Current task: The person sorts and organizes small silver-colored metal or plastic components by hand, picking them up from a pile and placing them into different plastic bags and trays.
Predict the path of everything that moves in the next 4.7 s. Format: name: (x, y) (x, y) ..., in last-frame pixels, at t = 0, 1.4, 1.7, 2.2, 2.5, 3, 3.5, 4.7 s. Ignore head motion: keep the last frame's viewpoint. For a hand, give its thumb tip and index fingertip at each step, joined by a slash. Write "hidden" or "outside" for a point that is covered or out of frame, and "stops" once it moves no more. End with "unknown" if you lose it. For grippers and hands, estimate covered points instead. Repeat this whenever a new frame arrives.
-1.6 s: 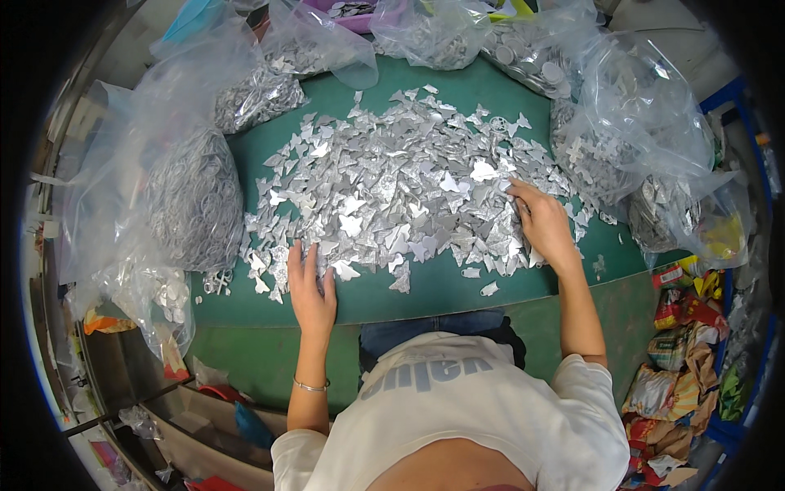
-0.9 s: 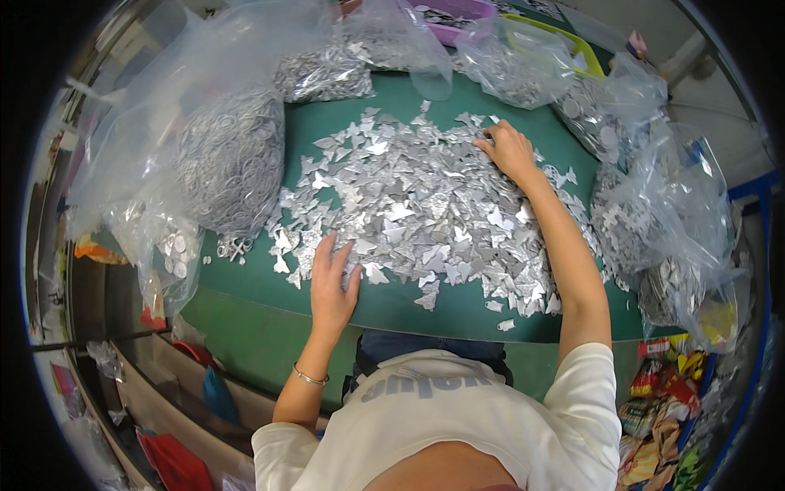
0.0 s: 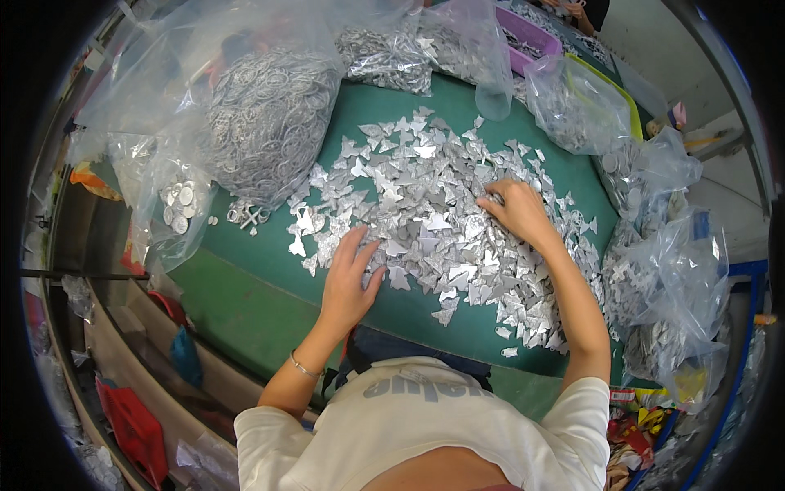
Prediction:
handful of small silver pieces: hidden hidden hidden (562, 214) (554, 216) (627, 309) hidden hidden
right hand: (480, 201)/(488, 191) (477, 211)/(478, 191) (487, 194)/(489, 185) (574, 179)/(557, 177) (567, 194)/(553, 179) (641, 278)/(627, 285) (697, 354)/(705, 353) (475, 224)/(471, 215)

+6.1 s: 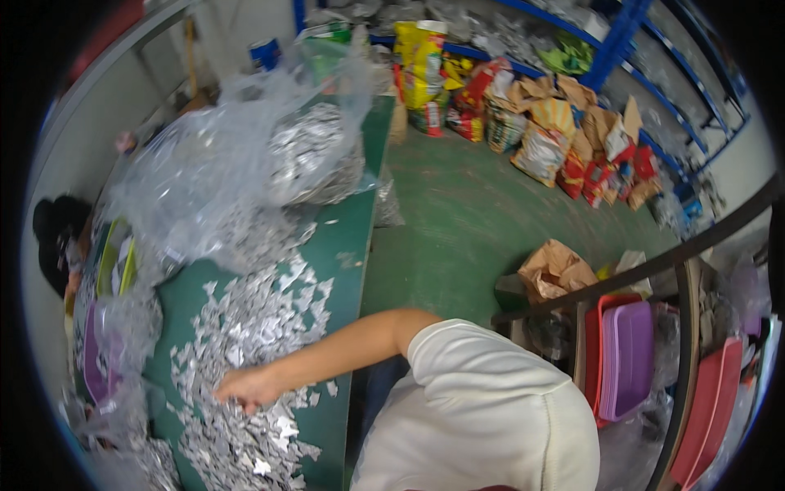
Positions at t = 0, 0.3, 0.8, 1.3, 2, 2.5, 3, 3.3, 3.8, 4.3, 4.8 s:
small bunch of silver pieces: hidden hidden hidden (263, 440) (137, 342) (136, 318) hidden hidden hidden hidden hidden
left hand: (270, 490)/(257, 490) (251, 428)/(252, 412) (226, 406)/(226, 393) (256, 448)/(247, 435) (126, 348)/(127, 339) (126, 318)/(127, 316) (125, 320)/(115, 315) (125, 317)/(114, 310) (314, 281)/(297, 267) (295, 347)/(277, 343) (282, 439)/(271, 455)
right hand: (215, 401)/(225, 404) (233, 428)/(238, 427) (241, 406)/(233, 390) (270, 368)/(264, 368) (272, 361)/(268, 363) (269, 359)/(264, 360) (263, 363)/(259, 362) (255, 368)/(253, 366) (261, 318)/(263, 320) (372, 279)/(371, 280) (347, 317)/(339, 316)

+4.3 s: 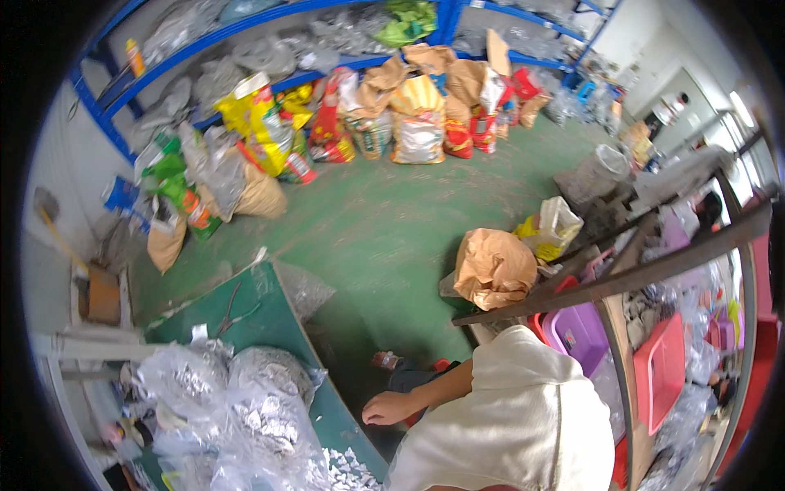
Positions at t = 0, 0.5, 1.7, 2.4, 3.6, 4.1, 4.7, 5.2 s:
small silver piece: hidden hidden hidden (332, 466) (166, 359) hidden hidden hidden
left hand: (343, 461)/(331, 466) outside outside outside outside outside outside outside
right hand: (369, 423)/(368, 422) (374, 454)/(368, 456) (297, 487)/(288, 487) (335, 477)/(330, 471) (167, 367)/(169, 351) outside outside outside

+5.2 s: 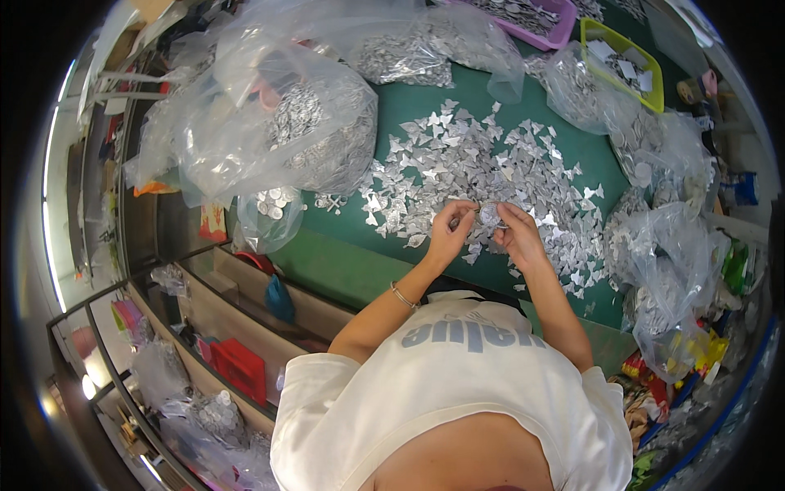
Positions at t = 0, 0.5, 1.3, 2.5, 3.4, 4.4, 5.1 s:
round silver disc: (489, 215) (460, 206) (408, 216) hidden hidden hidden hidden
left hand: (473, 215)/(476, 211) (455, 212)/(457, 221) (407, 220)/(413, 221) (429, 227)/(421, 217) (391, 213)/(381, 203) (407, 206)/(403, 200) (381, 207)/(381, 202)
right hand: (500, 206)/(491, 204) (484, 218)/(476, 194) (475, 203)/(470, 192) (486, 203)/(463, 183) (446, 199)/(441, 190) (435, 144)/(443, 147) (424, 192)/(423, 182)

